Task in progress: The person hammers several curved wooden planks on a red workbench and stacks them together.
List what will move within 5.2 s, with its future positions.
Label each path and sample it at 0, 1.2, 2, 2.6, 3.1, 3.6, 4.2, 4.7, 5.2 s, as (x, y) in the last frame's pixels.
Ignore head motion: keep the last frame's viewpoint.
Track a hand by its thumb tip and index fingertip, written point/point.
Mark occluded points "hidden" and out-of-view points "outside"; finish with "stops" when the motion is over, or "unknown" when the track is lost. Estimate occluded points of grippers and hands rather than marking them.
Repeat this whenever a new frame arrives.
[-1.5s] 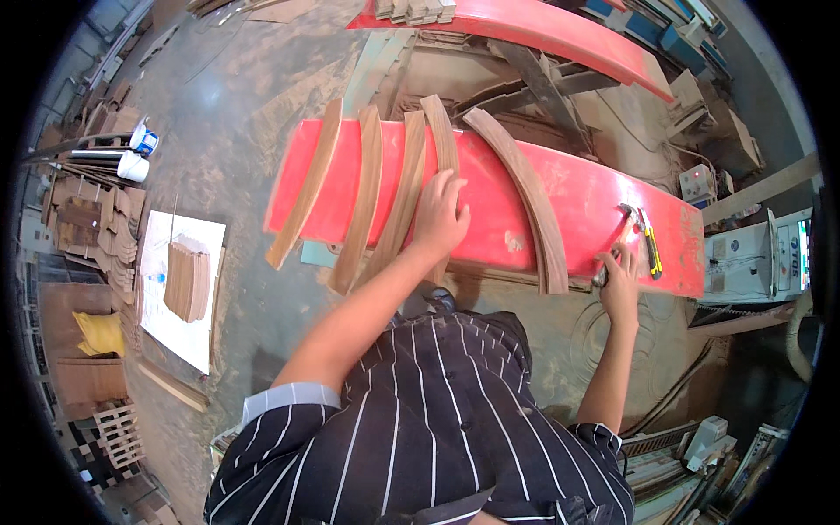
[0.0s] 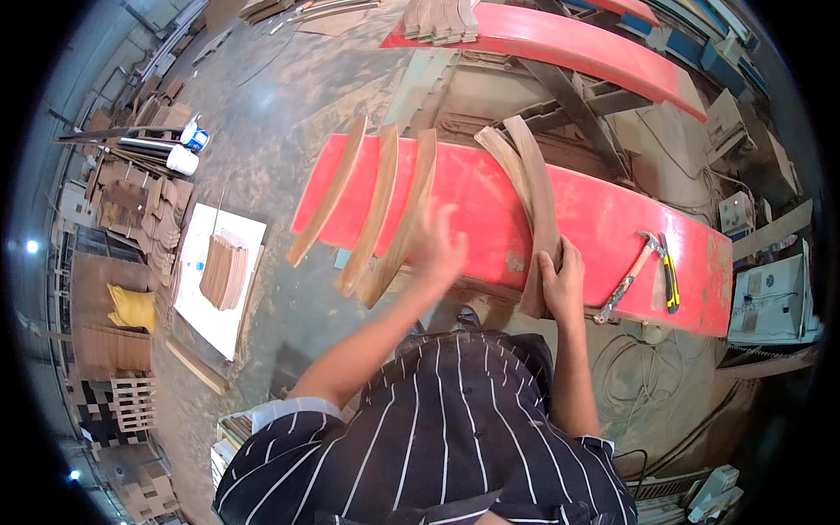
curved wooden plank: (411, 218) (528, 227) (540, 224) (477, 241) (487, 246) (494, 250) (503, 243) (476, 243) (469, 243)
curved wooden plank: (542, 210) (532, 209) (550, 200) (485, 230) (488, 233) (495, 236) (504, 235) (480, 234) (474, 233)
curved wooden plank: (524, 197) (516, 201) (516, 198) (475, 223) (481, 221) (495, 220) (505, 223) (478, 224) (467, 224)
left hand: (459, 233)/(450, 208) (537, 235)/(514, 218) (556, 245)/(540, 230) (547, 262)/(541, 240) (441, 251)/(421, 210) (429, 248)/(422, 194) (422, 245)/(417, 200) (427, 246)/(417, 200) (419, 244)/(422, 204)
right hand: (543, 255)/(565, 237) (529, 264)/(545, 246) (532, 298)/(556, 272) (571, 285)/(574, 239) (575, 272)/(572, 234) (562, 272)/(588, 225) (611, 247)/(605, 229) (557, 252)/(572, 221) (501, 265)/(506, 214)

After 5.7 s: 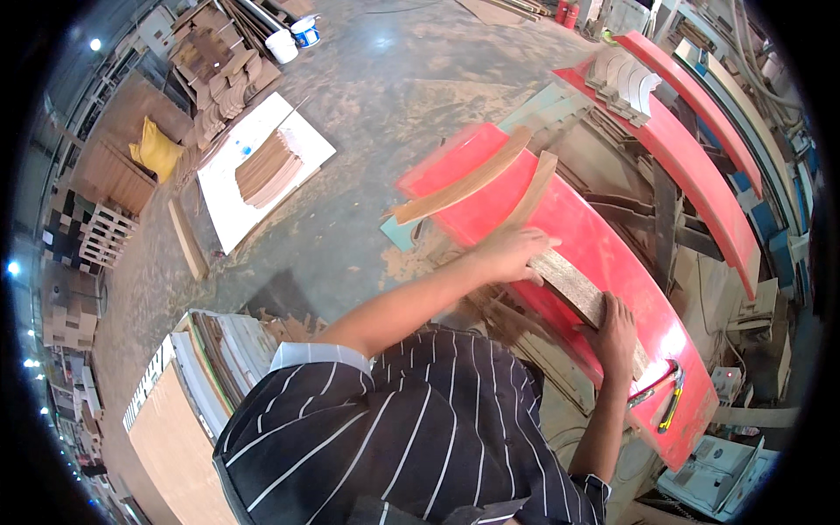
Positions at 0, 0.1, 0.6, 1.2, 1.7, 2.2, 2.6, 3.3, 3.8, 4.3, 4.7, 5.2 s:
curved wooden plank: (470, 182) (470, 182) (480, 178) (480, 128) (609, 191) (555, 318) (562, 310) (580, 316) (583, 315) (584, 312) (580, 315) (576, 323)
curved wooden plank: (570, 293) (566, 286) (575, 292) (576, 291) (613, 312) (613, 312) (613, 312) (614, 315) (613, 313) (616, 306) (613, 307) (607, 301)
curved wooden plank: (575, 286) (571, 279) (581, 286) (581, 285) (617, 307) (617, 307) (617, 307) (608, 309) (603, 307) (603, 297) (597, 297) (588, 292)
curved wooden plank: (581, 280) (577, 272) (587, 279) (586, 278) (623, 299) (623, 299) (623, 299) (614, 300) (608, 298) (613, 281) (611, 270) (605, 267)
left hand: (538, 278)/(556, 243) (534, 246)/(541, 209) (431, 222)/(430, 189) (418, 142)/(473, 175) (546, 340)/(563, 292) (505, 273)/(508, 255) (505, 276)/(520, 251) (520, 278)/(555, 244) (514, 270)/(519, 229) (516, 270)/(513, 234) (525, 285)/(534, 242) (574, 321)/(590, 297)
right hand: (579, 327)/(606, 294) (578, 324)/(606, 287) (577, 329)/(613, 285) (594, 308)/(624, 275) (561, 273)/(583, 251) (583, 374)/(594, 362) (595, 357)/(609, 354) (604, 356)/(644, 342) (648, 378)/(649, 371) (649, 378)/(645, 366) (628, 363)/(641, 356) (607, 280)/(627, 263)

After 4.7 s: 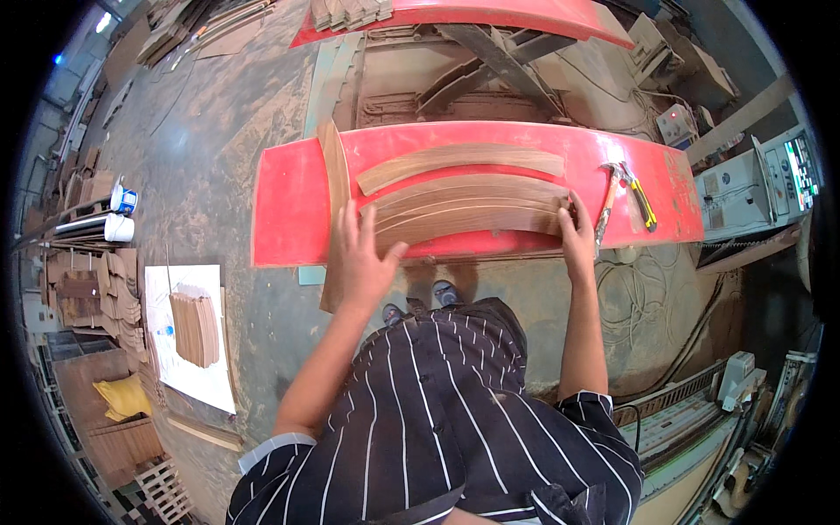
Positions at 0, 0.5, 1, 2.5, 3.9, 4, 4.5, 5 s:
curved wooden plank: (469, 220) (472, 231) (472, 231) (472, 231) (485, 193) (482, 194) (479, 199) (479, 201)
curved wooden plank: (469, 205) (454, 208) (467, 199) (471, 179) (494, 178) (491, 178) (489, 183) (477, 187)
curved wooden plank: (469, 192) (461, 192) (458, 190) (467, 170) (482, 176) (479, 177) (478, 181) (477, 185)
curved wooden plank: (462, 156) (457, 157) (455, 154) (473, 158) (493, 164) (490, 164) (481, 168) (475, 173)
left hand: (402, 242)/(373, 205) (473, 226)/(467, 195) (471, 245)/(473, 185) (481, 194)/(479, 163) (456, 215)/(468, 152) (452, 212)/(464, 153) (396, 221)/(374, 170) (406, 219)/(361, 180)
right hand: (562, 207)/(570, 189) (472, 163)/(477, 132) (462, 167)/(467, 138) (496, 165)/(490, 153) (519, 200)/(528, 163) (520, 198)/(545, 154) (607, 175)/(593, 166) (597, 176)/(582, 165)

